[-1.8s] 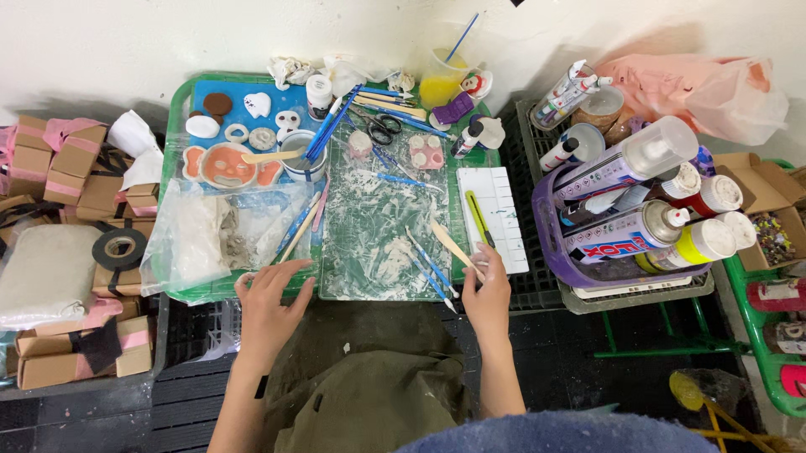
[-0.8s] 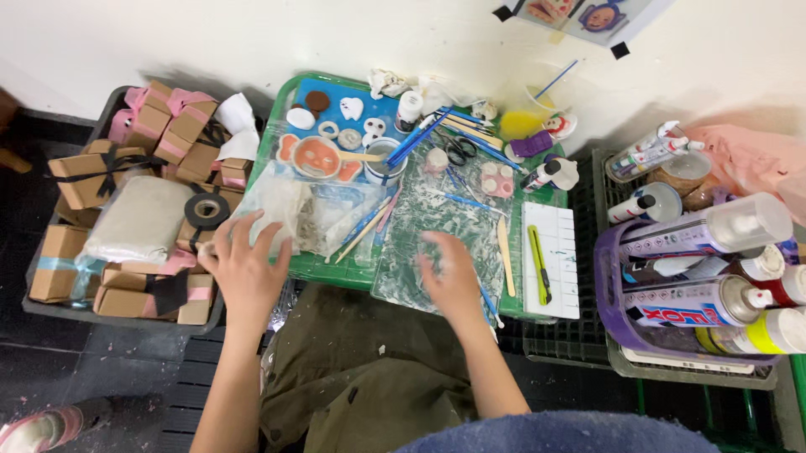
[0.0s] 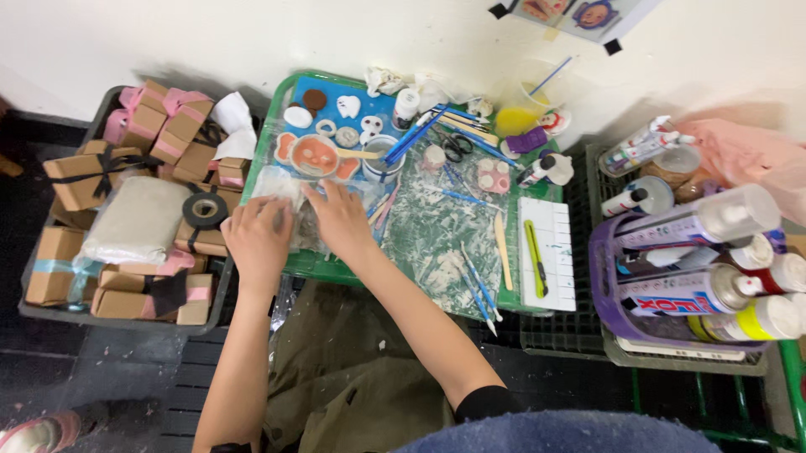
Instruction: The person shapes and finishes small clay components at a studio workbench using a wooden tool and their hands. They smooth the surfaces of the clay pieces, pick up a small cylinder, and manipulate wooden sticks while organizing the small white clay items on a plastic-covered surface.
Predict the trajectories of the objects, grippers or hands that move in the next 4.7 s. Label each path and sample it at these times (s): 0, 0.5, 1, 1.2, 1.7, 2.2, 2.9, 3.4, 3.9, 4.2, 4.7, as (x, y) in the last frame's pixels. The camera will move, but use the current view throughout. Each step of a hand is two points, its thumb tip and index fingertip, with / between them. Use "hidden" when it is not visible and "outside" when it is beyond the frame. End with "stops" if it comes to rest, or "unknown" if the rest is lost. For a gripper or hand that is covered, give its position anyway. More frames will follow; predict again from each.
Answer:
wooden clay knife: (502, 250) (513, 249) (506, 256) (497, 256) (375, 242) (309, 175) (290, 177) (295, 205) (284, 206) (295, 204) (280, 165)
right hand: (326, 209)/(308, 185) (516, 273)/(526, 269) (502, 276)/(513, 280) (499, 282)/(509, 288) (388, 254)/(385, 249) (320, 160)/(320, 166) (297, 147)/(302, 163) (294, 201)/(299, 200) (268, 218)/(279, 226) (300, 211)/(301, 227) (283, 140)/(284, 166)

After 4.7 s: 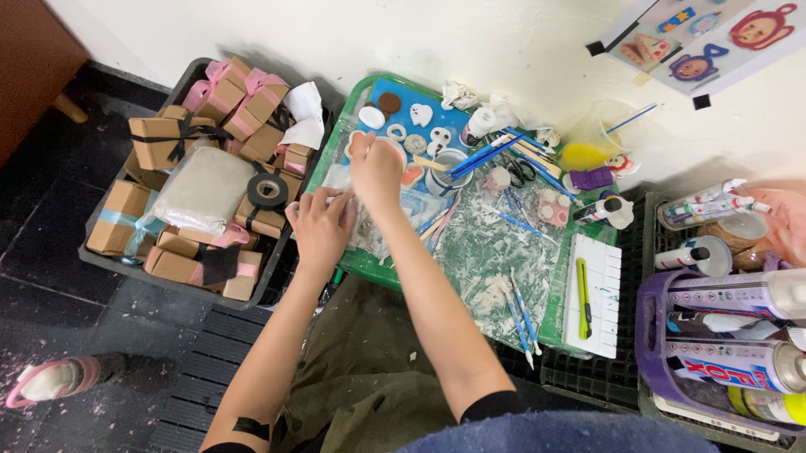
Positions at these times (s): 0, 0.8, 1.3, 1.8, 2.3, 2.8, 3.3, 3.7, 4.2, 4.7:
wooden clay knife: (363, 157) (397, 208) (408, 206) (447, 216) (423, 220) (431, 227) (427, 221) (427, 221) (427, 221) hidden
small gray clay lump: hidden hidden hidden hidden (386, 198) (379, 199) (402, 196) (506, 278) (499, 284) (499, 284)
right hand: (365, 133)/(358, 158) (408, 190)/(399, 219) (444, 183)/(428, 212) (486, 196)/(468, 223) (451, 209)/(444, 215) (376, 209)/(393, 189) (401, 200)/(407, 193) (507, 282)/(509, 273) (414, 233)/(418, 216) (410, 217)/(413, 210)

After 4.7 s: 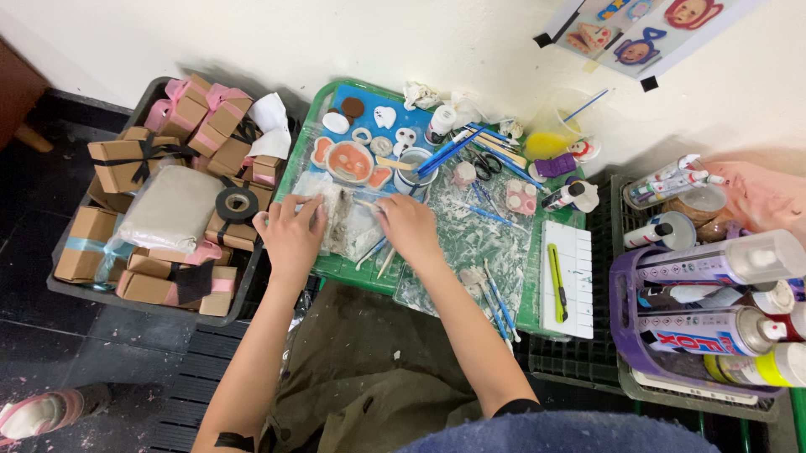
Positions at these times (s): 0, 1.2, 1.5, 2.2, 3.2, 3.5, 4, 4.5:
wooden clay knife: hidden (374, 246) (376, 250) (392, 227) hidden hidden (338, 197) (336, 223)
tiny gray clay scrap: hidden (490, 262) (479, 252) (464, 255) stops
left hand: (320, 209)/(319, 198) (369, 261)/(375, 267) (373, 266)/(378, 270) (327, 211)/(316, 195) (320, 197)/(315, 199) stops
right hand: (377, 217)/(379, 210) (478, 257)/(481, 251) (481, 250)/(480, 244) (396, 230)/(389, 219) (349, 194)/(350, 190) (346, 202)/(348, 201) (342, 223)/(342, 222) (336, 244)/(346, 242)

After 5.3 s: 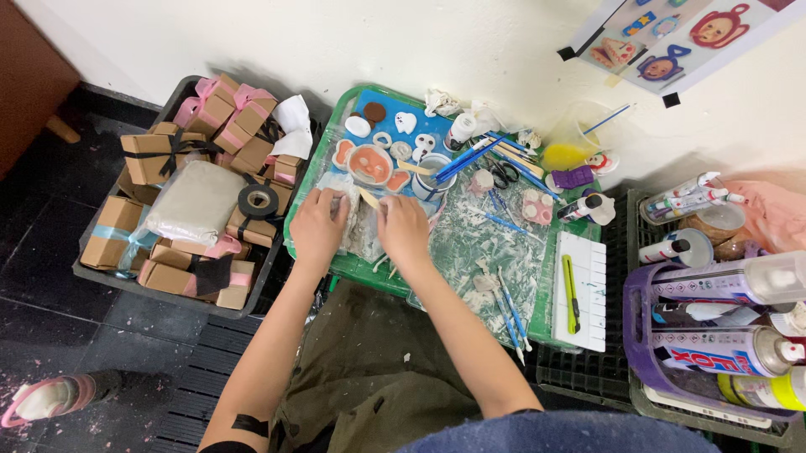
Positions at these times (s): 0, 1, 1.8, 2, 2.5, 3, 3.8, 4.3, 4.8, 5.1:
wooden clay knife: (380, 208) (414, 241) (410, 232) stops
oblong gray clay piece: hidden hidden (367, 199) (369, 202) (369, 201) (370, 203) (363, 217) (450, 249) (461, 256) (479, 257)
right hand: (379, 208)/(383, 205) (366, 217)/(374, 207) (363, 211)/(384, 179) (360, 209)/(390, 171) (361, 211)/(403, 171) (365, 215)/(390, 165) (368, 221)/(372, 173) (467, 253)/(474, 228) (450, 255)/(446, 243) (468, 257)/(471, 248)

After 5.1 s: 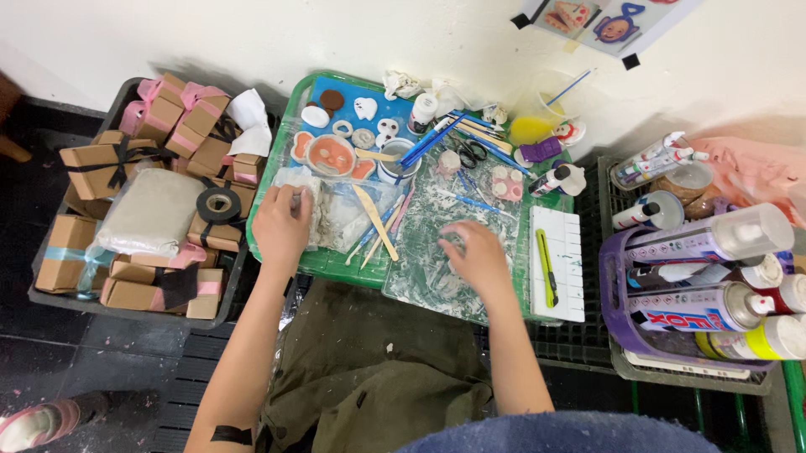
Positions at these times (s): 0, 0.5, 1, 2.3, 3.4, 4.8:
wooden clay knife: (375, 221) (374, 220) (373, 219) (352, 201) (356, 213) hidden
right hand: (439, 242)/(441, 232) (334, 235)/(336, 194) (376, 239)/(389, 230) (347, 196)/(363, 203) (349, 206)/(363, 220) (332, 190)/(343, 176)

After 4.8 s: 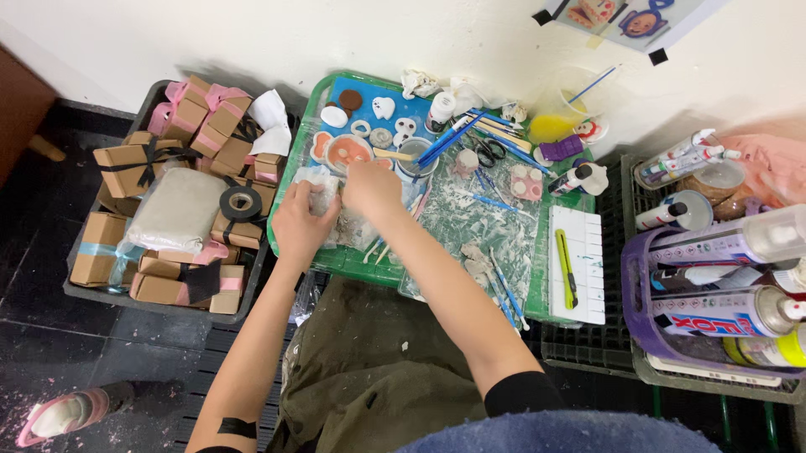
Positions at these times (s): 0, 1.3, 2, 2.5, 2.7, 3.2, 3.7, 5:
right hand: (350, 189)/(362, 175) (399, 207)/(395, 198) (353, 213)/(366, 203) (342, 210)/(348, 203) (344, 212)/(352, 206) (342, 210)/(351, 208) (360, 213)/(359, 200) (346, 221)/(343, 203)

